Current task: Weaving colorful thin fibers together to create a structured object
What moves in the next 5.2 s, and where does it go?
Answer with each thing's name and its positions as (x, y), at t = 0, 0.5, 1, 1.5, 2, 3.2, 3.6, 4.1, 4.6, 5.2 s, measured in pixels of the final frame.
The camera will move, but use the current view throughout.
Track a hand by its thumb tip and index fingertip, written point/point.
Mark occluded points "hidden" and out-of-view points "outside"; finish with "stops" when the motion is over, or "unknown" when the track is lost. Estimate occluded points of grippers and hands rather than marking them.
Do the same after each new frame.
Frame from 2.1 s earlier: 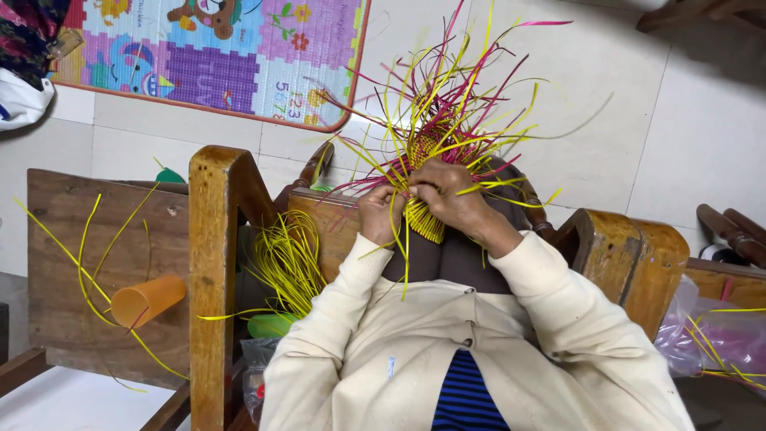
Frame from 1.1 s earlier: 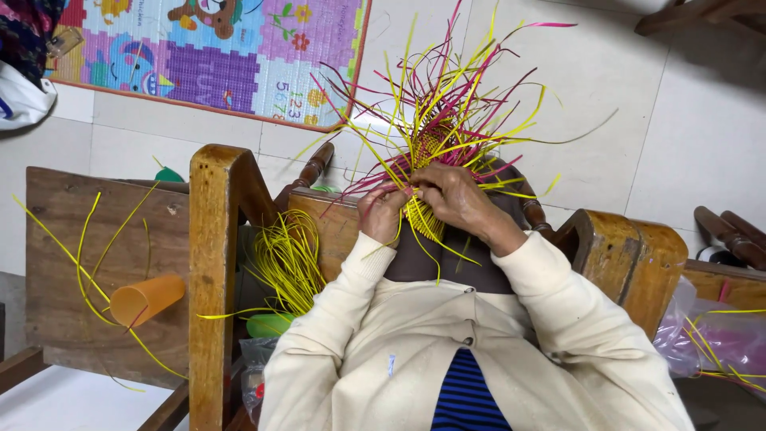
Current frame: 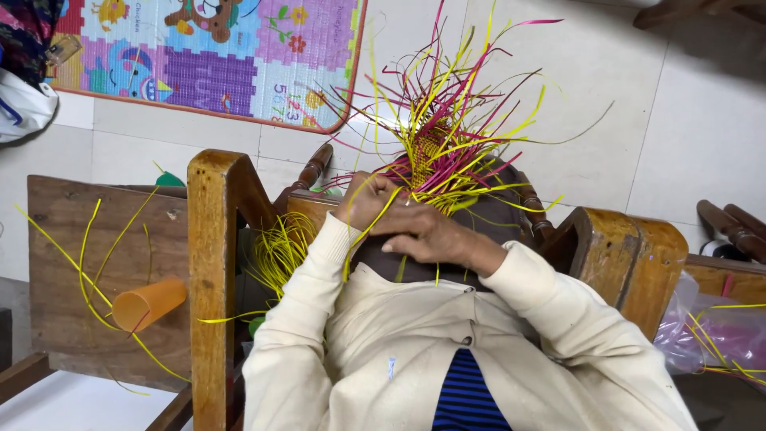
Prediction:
left hand: (400, 199)/(400, 200) (402, 193)/(409, 199) (397, 188)/(401, 195) (408, 194)/(415, 195) (402, 191)/(408, 193) (403, 196)/(408, 196) (402, 197)/(410, 191) (405, 193)/(411, 188) (401, 188)/(409, 192) (398, 194)/(402, 191)
right hand: (382, 238)/(372, 235) (407, 192)/(407, 192) (398, 193)/(405, 196) (423, 179)/(423, 181) (406, 186)/(405, 184) (408, 190)/(400, 189) (406, 192)/(400, 186) (414, 192)/(408, 191) (421, 203)/(426, 205) (415, 190)/(410, 184)

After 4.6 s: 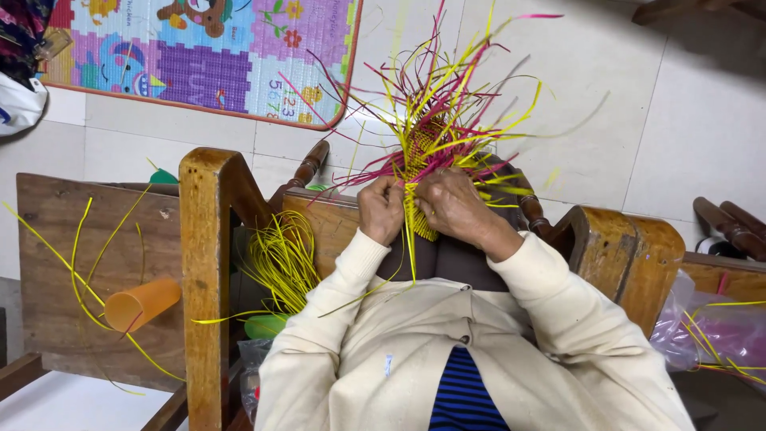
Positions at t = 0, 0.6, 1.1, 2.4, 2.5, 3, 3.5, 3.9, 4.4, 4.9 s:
right hand: (417, 200)/(421, 202) (410, 187)/(405, 181) (411, 191)/(405, 181) (411, 194)/(398, 185) (409, 190)/(401, 185) (410, 190)/(402, 184) (402, 193)/(398, 192) (395, 193)/(405, 185) (404, 182)/(409, 182) (425, 171)/(430, 174)

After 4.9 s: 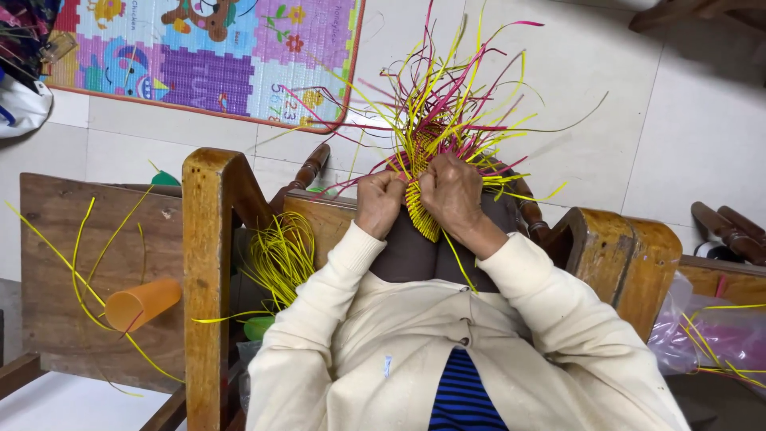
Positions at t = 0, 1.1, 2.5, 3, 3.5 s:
right hand: (426, 172)/(431, 175) (423, 181)/(421, 179) (403, 188)/(397, 187) (407, 183)/(407, 182) (412, 185)/(411, 177)

